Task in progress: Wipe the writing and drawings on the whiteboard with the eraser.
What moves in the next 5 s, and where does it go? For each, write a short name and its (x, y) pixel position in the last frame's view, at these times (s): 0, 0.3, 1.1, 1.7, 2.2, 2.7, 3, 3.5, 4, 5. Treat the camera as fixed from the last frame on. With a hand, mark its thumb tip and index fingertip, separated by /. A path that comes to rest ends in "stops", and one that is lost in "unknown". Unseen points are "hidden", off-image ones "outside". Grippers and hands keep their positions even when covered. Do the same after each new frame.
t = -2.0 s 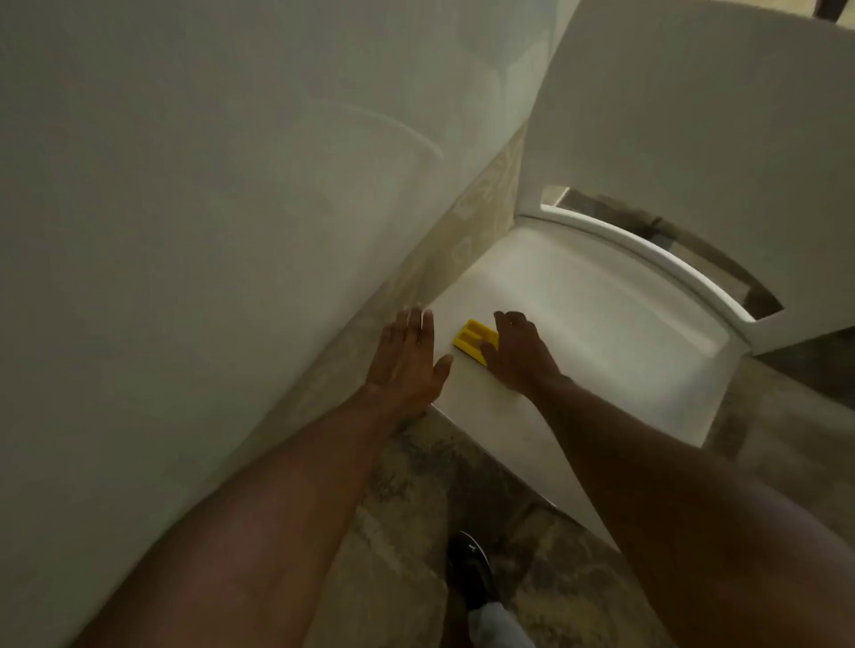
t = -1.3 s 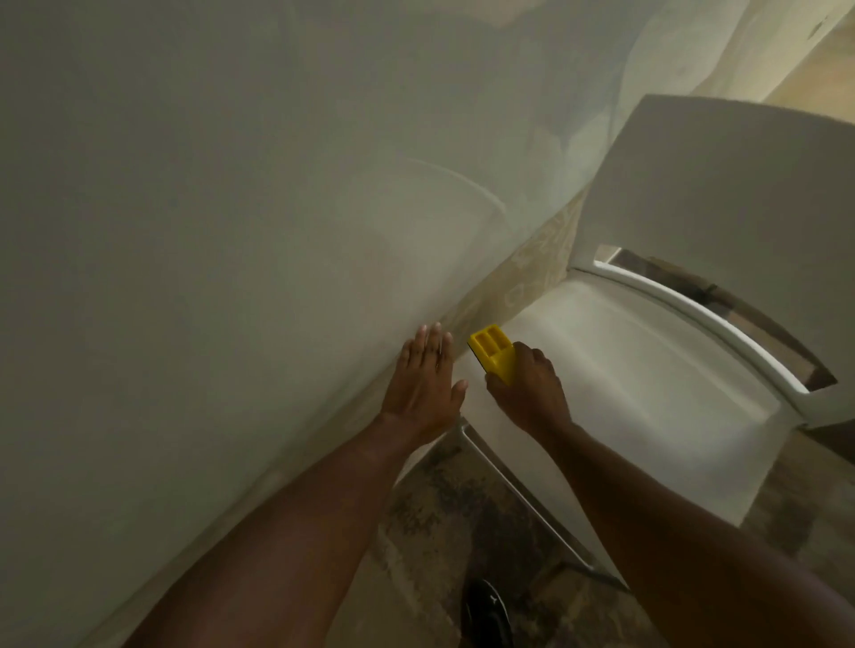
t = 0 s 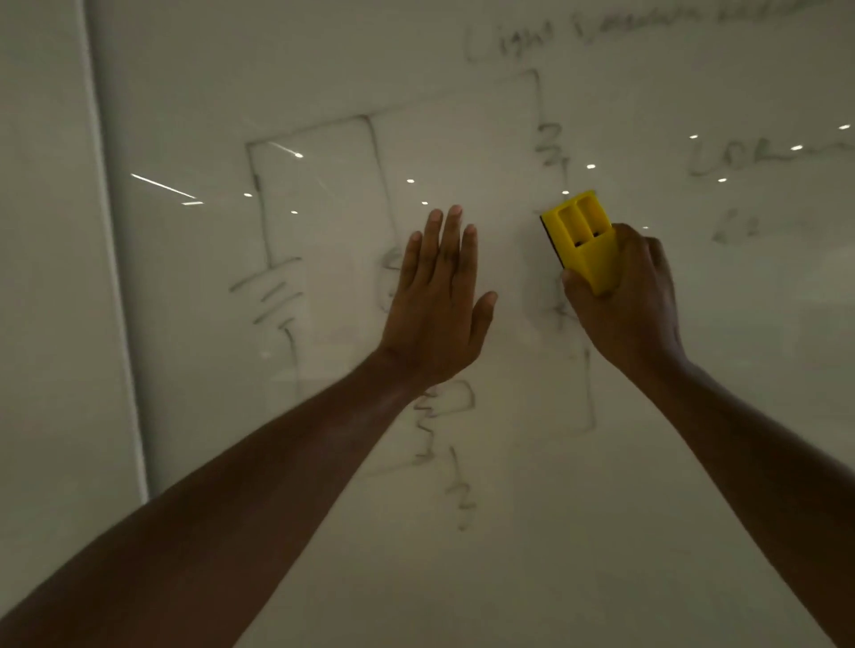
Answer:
yellow whiteboard eraser: (585, 246) (496, 186) (300, 209) (265, 248) (268, 289) (269, 371) (292, 185) (279, 272) (385, 343) (493, 83)
left hand: (485, 291)/(461, 231) (363, 240)/(334, 185) (248, 210)/(223, 172) (208, 222)/(194, 172) (187, 257)/(184, 199) (185, 264)/(196, 207) (188, 270)/(199, 210) (194, 255)/(203, 211) (283, 231)/(280, 197) (385, 193)/(370, 151)
right hand: (569, 278)/(610, 235) (481, 212)/(515, 165) (321, 221)/(288, 198) (284, 245)/(253, 227) (286, 304)/(255, 287) (297, 378)/(256, 371) (300, 212)/(274, 182) (308, 267)/(270, 251) (409, 346)/(373, 340) (495, 117)/(475, 55)

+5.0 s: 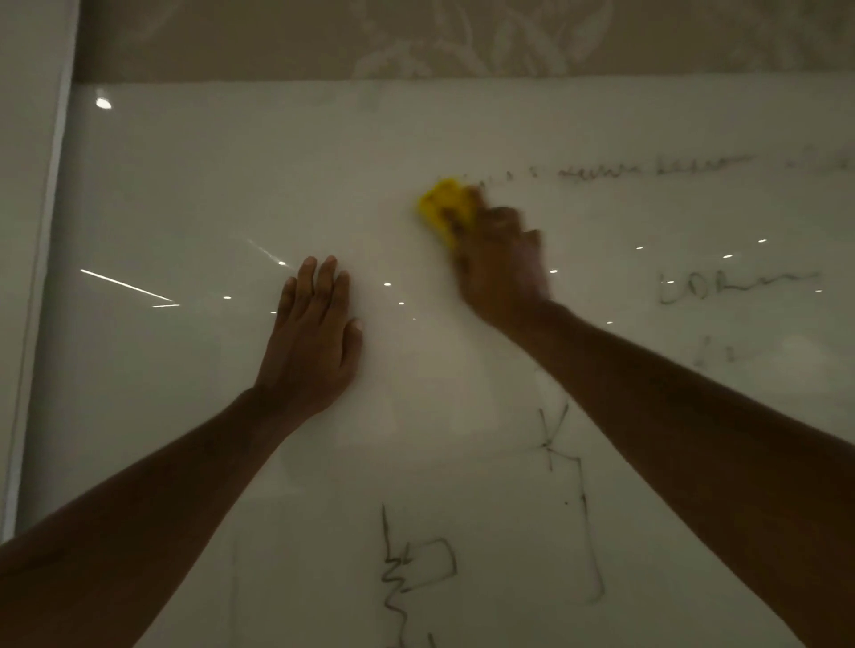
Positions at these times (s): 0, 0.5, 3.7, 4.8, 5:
yellow whiteboard eraser: (458, 220) (588, 185) (838, 199) (527, 416) (652, 264)
left hand: (351, 320)/(337, 278) (425, 303)/(407, 265) (441, 285)/(424, 252) (413, 310)/(397, 274) (432, 310)/(414, 274)
right hand: (462, 249)/(440, 197) (563, 222)/(562, 169) (801, 213)/(826, 168) (559, 433)/(516, 411) (646, 293)/(636, 245)

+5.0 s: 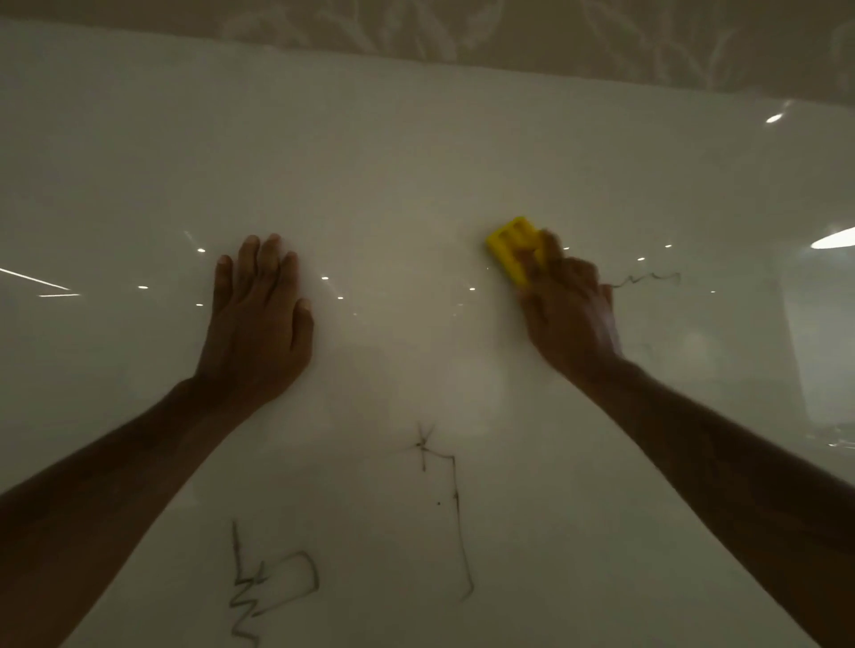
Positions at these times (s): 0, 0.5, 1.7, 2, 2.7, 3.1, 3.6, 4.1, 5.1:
yellow whiteboard eraser: (526, 259) (543, 306) (563, 363) (570, 276) (435, 342) (237, 509) (137, 642) outside (333, 492)
left hand: (298, 302)/(284, 263) (393, 300)/(379, 262) (435, 302)/(421, 267) (375, 312)/(359, 274) (167, 365)/(163, 317) (52, 401)/(58, 346) outside outside (143, 530)/(130, 470)
right hand: (521, 288)/(512, 239) (565, 330)/(551, 282) (578, 380)/(562, 336) (563, 310)/(566, 261) (418, 401)/(404, 349) (276, 517)/(214, 487) outside outside (348, 532)/(315, 496)

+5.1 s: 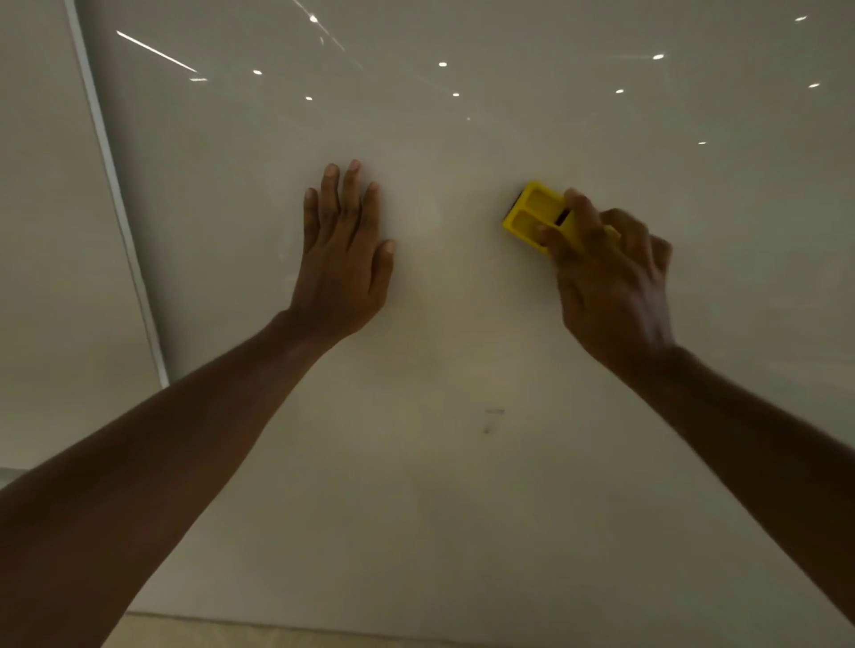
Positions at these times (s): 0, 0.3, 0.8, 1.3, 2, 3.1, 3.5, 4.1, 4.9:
yellow whiteboard eraser: (556, 224) (504, 457) (706, 191) (775, 241) (851, 16) outside (250, 48) outside outside
left hand: (385, 237)/(369, 187) (407, 232)/(390, 180) (450, 211)/(428, 155) (458, 203)/(434, 145) (383, 160)/(355, 101) (251, 130)/(216, 75) (245, 137)/(206, 85) (411, 106)/(378, 49) (513, 104)/(482, 42)
right hand: (563, 263)/(538, 225) (521, 471)/(491, 462) (698, 252)/(695, 194) (763, 287)/(768, 236) (799, 73)/outside outside (296, 91)/(238, 58) outside outside

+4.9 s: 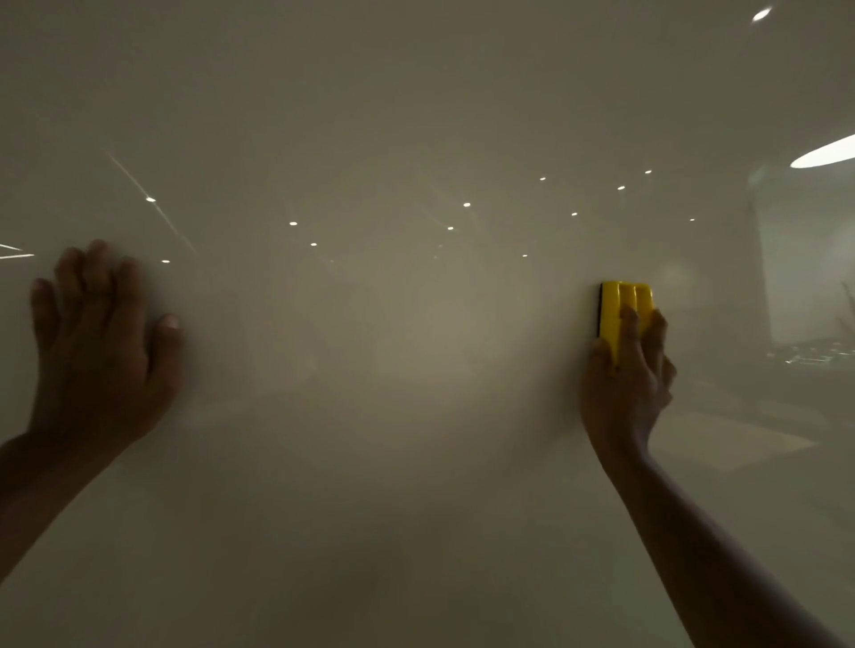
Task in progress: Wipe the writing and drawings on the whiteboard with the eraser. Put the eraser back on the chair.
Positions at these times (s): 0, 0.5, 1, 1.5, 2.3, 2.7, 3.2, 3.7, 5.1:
yellow whiteboard eraser: (627, 325) (546, 131) (150, 71) outside (350, 284) (381, 557) (382, 502) (495, 544) outside
left hand: (167, 317)/(129, 265) (130, 322)/(90, 268) outside outside (33, 379)/outside (240, 380)/(204, 323) (280, 367)/(245, 315) (415, 420)/(386, 367) outside
right hand: (600, 345)/(629, 307) (517, 159)/(540, 101) (182, 142)/(141, 63) outside (351, 339)/(349, 278) (413, 567)/(372, 552) (394, 544)/(371, 503) (533, 566)/(507, 540) outside

